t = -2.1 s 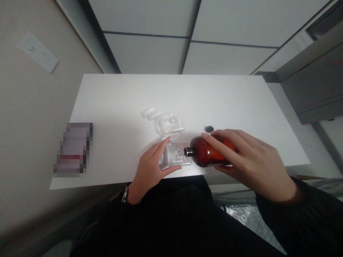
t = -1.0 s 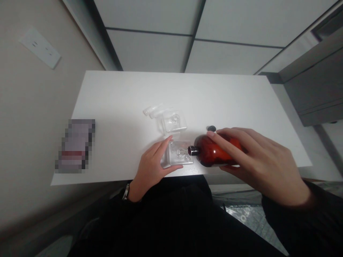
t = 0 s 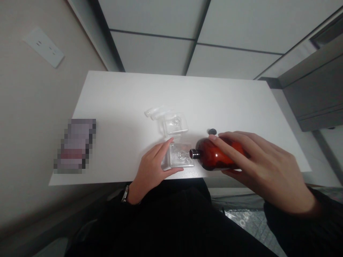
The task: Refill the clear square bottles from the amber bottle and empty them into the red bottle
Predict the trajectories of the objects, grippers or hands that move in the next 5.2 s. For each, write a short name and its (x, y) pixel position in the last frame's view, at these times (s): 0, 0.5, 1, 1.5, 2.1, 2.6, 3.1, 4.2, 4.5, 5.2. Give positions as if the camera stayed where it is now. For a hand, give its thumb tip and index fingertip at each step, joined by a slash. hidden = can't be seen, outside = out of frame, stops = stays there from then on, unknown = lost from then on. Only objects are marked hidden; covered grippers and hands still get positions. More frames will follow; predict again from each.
amber bottle: (218, 153) (220, 153) (221, 152) (222, 153) (222, 153) (222, 153) (216, 155) (261, 177) (261, 179) (240, 168)
clear square bottle: (178, 155) (179, 156) (179, 155) (179, 155) (179, 155) (179, 155) (178, 155) (149, 132) stops
clear square bottle: (174, 124) (174, 124) (174, 124) (174, 124) (174, 124) (174, 124) (174, 124) (174, 124) (174, 124) (185, 153)
left hand: (184, 170)/(175, 140) (185, 170)/(175, 140) (184, 171)/(175, 140) (184, 170)/(175, 140) (185, 171)/(176, 140) (185, 170)/(175, 140) (184, 169)/(175, 141) (151, 141)/(142, 120) (170, 131)/(165, 111) (186, 165)/(191, 143)
right hand: (225, 154)/(213, 137) (226, 154)/(213, 137) (225, 155)/(212, 136) (227, 154)/(214, 137) (230, 155)/(211, 134) (229, 155)/(211, 136) (221, 158)/(209, 135) (245, 183)/(272, 157) (244, 185)/(269, 159) (227, 174)/(245, 150)

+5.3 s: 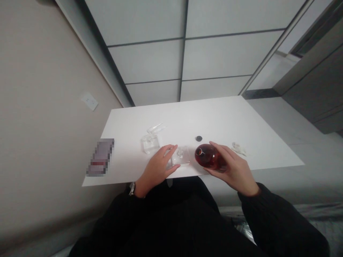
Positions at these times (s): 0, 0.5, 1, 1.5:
amber bottle: (211, 158) (203, 154) (200, 153) (200, 151)
left hand: (179, 166)/(179, 148) (180, 167)/(177, 152) (180, 168)/(173, 156) (180, 168)/(172, 151)
right hand: (206, 165)/(209, 144) (203, 160)/(201, 142) (205, 155)/(194, 137) (205, 154)/(193, 137)

